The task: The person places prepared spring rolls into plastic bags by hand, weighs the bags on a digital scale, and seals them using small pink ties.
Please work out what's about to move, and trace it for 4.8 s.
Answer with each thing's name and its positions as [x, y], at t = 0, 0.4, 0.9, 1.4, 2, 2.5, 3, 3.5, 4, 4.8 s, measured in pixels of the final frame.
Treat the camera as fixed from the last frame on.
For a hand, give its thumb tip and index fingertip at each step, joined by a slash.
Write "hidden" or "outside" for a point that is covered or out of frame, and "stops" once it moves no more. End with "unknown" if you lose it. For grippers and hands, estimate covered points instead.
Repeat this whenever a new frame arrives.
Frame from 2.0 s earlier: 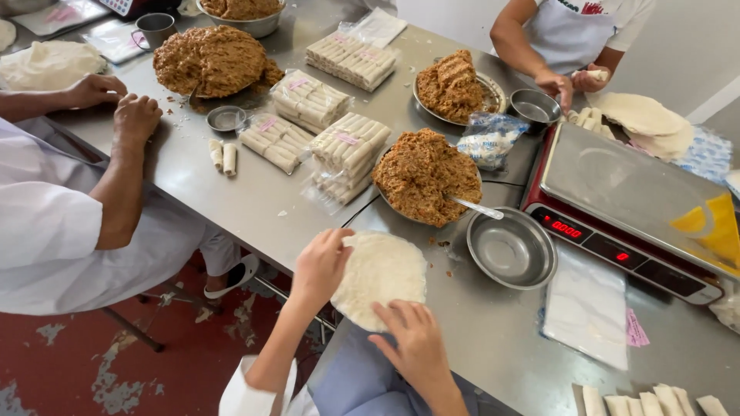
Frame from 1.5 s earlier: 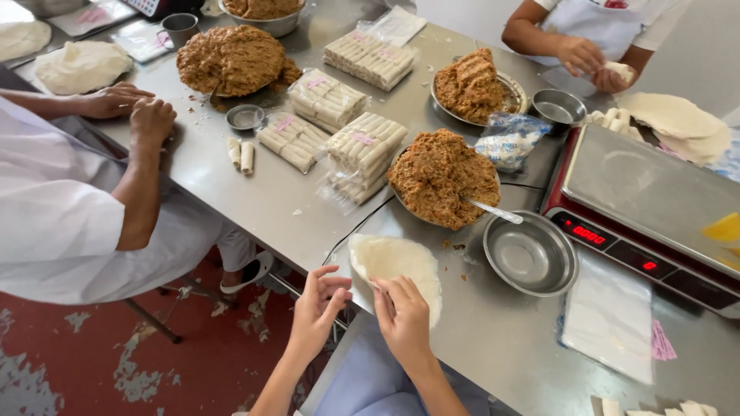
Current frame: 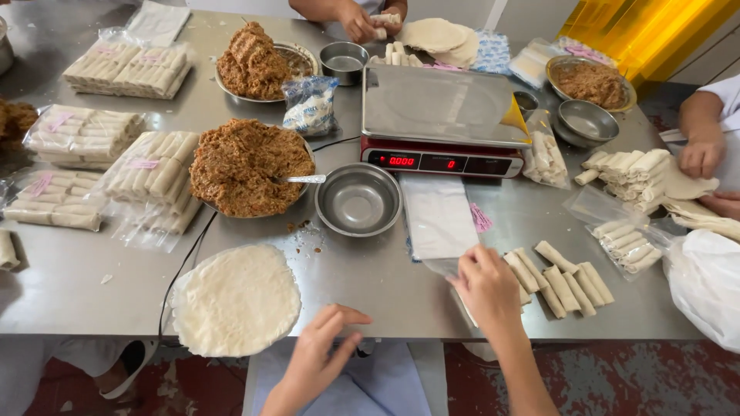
clear plastic bag: [449, 268] [387, 340] [339, 307] [375, 320] [384, 326] [394, 327] [394, 331] [373, 298] [397, 292] [394, 289]
left hand: [358, 331]/[366, 324] [350, 324]/[369, 302] [300, 336]/[290, 339] [361, 327]/[375, 316] [385, 334]/[373, 335] [393, 333]/[381, 332] [382, 325]/[389, 316] [400, 327]/[407, 321] [428, 337]/[434, 335] [444, 340]/[448, 342]
right hand: [451, 279]/[466, 276] [435, 341]/[434, 336] [374, 311]/[398, 273] [371, 322]/[359, 307] [390, 320]/[393, 294] [396, 327]/[399, 302] [411, 321]/[424, 325] [429, 366]/[412, 348] [440, 360]/[433, 352] [421, 387]/[402, 376]

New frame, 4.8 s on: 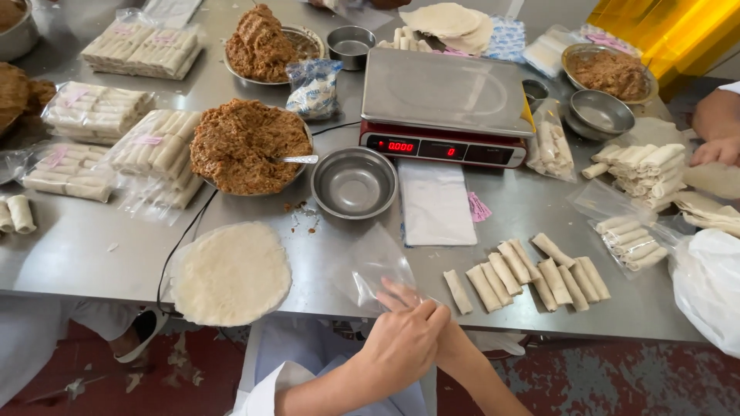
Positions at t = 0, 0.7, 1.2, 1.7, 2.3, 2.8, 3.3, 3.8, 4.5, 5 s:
clear plastic bag: [379, 275] [376, 286] [368, 308] [344, 286] [336, 281] stops
bunch of spring rolls: [518, 261] [518, 261] [518, 261] [518, 261] [523, 264] [428, 329] [426, 332] [435, 323] [440, 321] [453, 325]
left hand: [423, 328]/[426, 330] [416, 347]/[426, 347] [363, 331]/[381, 279] [342, 310]/[346, 262] [451, 321]/[455, 291] [415, 301]/[428, 303] [429, 307]/[430, 303] [437, 302]/[442, 276] [434, 329]/[438, 282] [416, 292]/[427, 268]
right hand: [402, 372]/[383, 361] [351, 292]/[346, 265] [343, 325]/[332, 308] [526, 271]/[542, 252] [528, 275]/[539, 252] [468, 319]/[468, 311] [480, 308]/[475, 290] [487, 311]/[489, 297] [433, 336]/[446, 307] [460, 339]/[456, 307]

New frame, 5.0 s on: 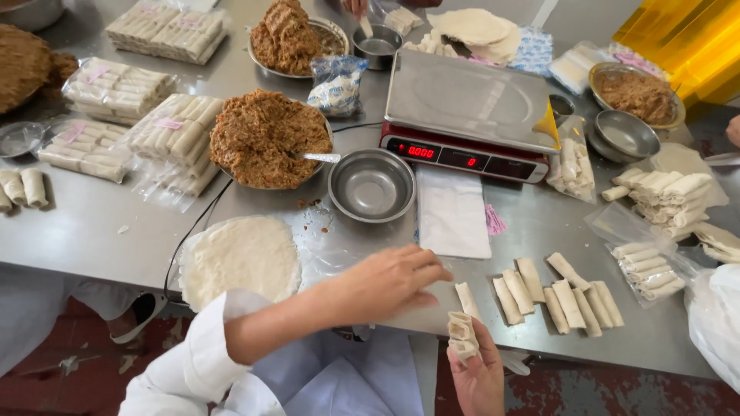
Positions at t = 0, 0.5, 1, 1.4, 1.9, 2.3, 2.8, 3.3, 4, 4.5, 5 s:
clear plastic bag: [347, 268] [347, 268] [347, 268] [347, 268] [352, 292] [340, 296] [348, 307] [350, 301] [342, 292] [346, 294] [353, 287]
bunch of spring rolls: [464, 336] [458, 333] [452, 337] [468, 316] [414, 301] [389, 306] [345, 307] [327, 296] [319, 293] [324, 297] [327, 298]
left hand: [438, 301]/[450, 278] [437, 310]/[453, 305] [433, 317]/[449, 310] [443, 271]/[443, 246] [410, 291]/[405, 289] [411, 303]/[408, 302] [421, 329]/[415, 323] [361, 259]/[370, 254] [297, 280]/[305, 259] [324, 303]/[313, 261] [342, 313]/[325, 261]
right hand: [472, 352]/[469, 319] [437, 349]/[475, 305] [437, 351]/[473, 310] [461, 324]/[475, 301] [408, 305]/[417, 285] [396, 321]/[389, 301] [362, 320]/[366, 293] [337, 312]/[328, 276] [327, 316]/[320, 278] [327, 315]/[326, 280] [377, 287]/[356, 264]

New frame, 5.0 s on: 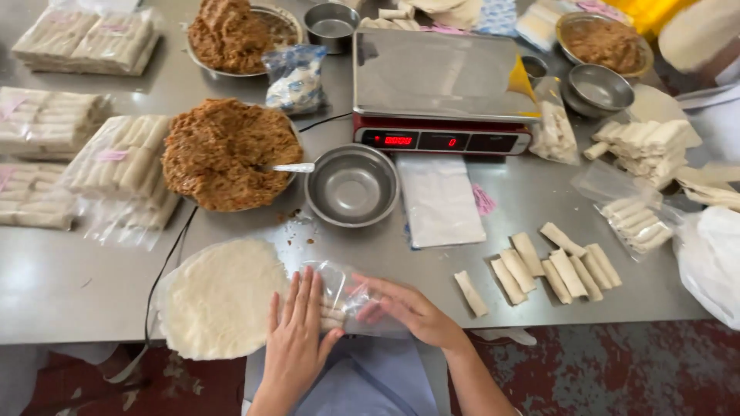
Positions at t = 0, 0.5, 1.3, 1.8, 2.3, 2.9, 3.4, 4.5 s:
spring roll: [567, 273] [567, 273] [556, 282] [563, 268] [522, 272] [464, 321] [462, 326] [451, 334]
spring roll: hidden hidden hidden hidden hidden [524, 273] [480, 318] [525, 278]
left hand: [345, 328]/[318, 277] [364, 334]/[349, 278] [511, 374]/[524, 370] [499, 369]/[513, 369] [490, 342]/[491, 307] [455, 317]/[469, 296] [467, 328]/[469, 309] [455, 340]/[448, 314]
right hand: [379, 301]/[352, 277] [437, 317]/[400, 284] [560, 293]/[574, 287] [557, 258]/[559, 248] [533, 283]/[537, 274] [520, 286]/[525, 268] [483, 332]/[488, 314] [509, 300]/[515, 303]

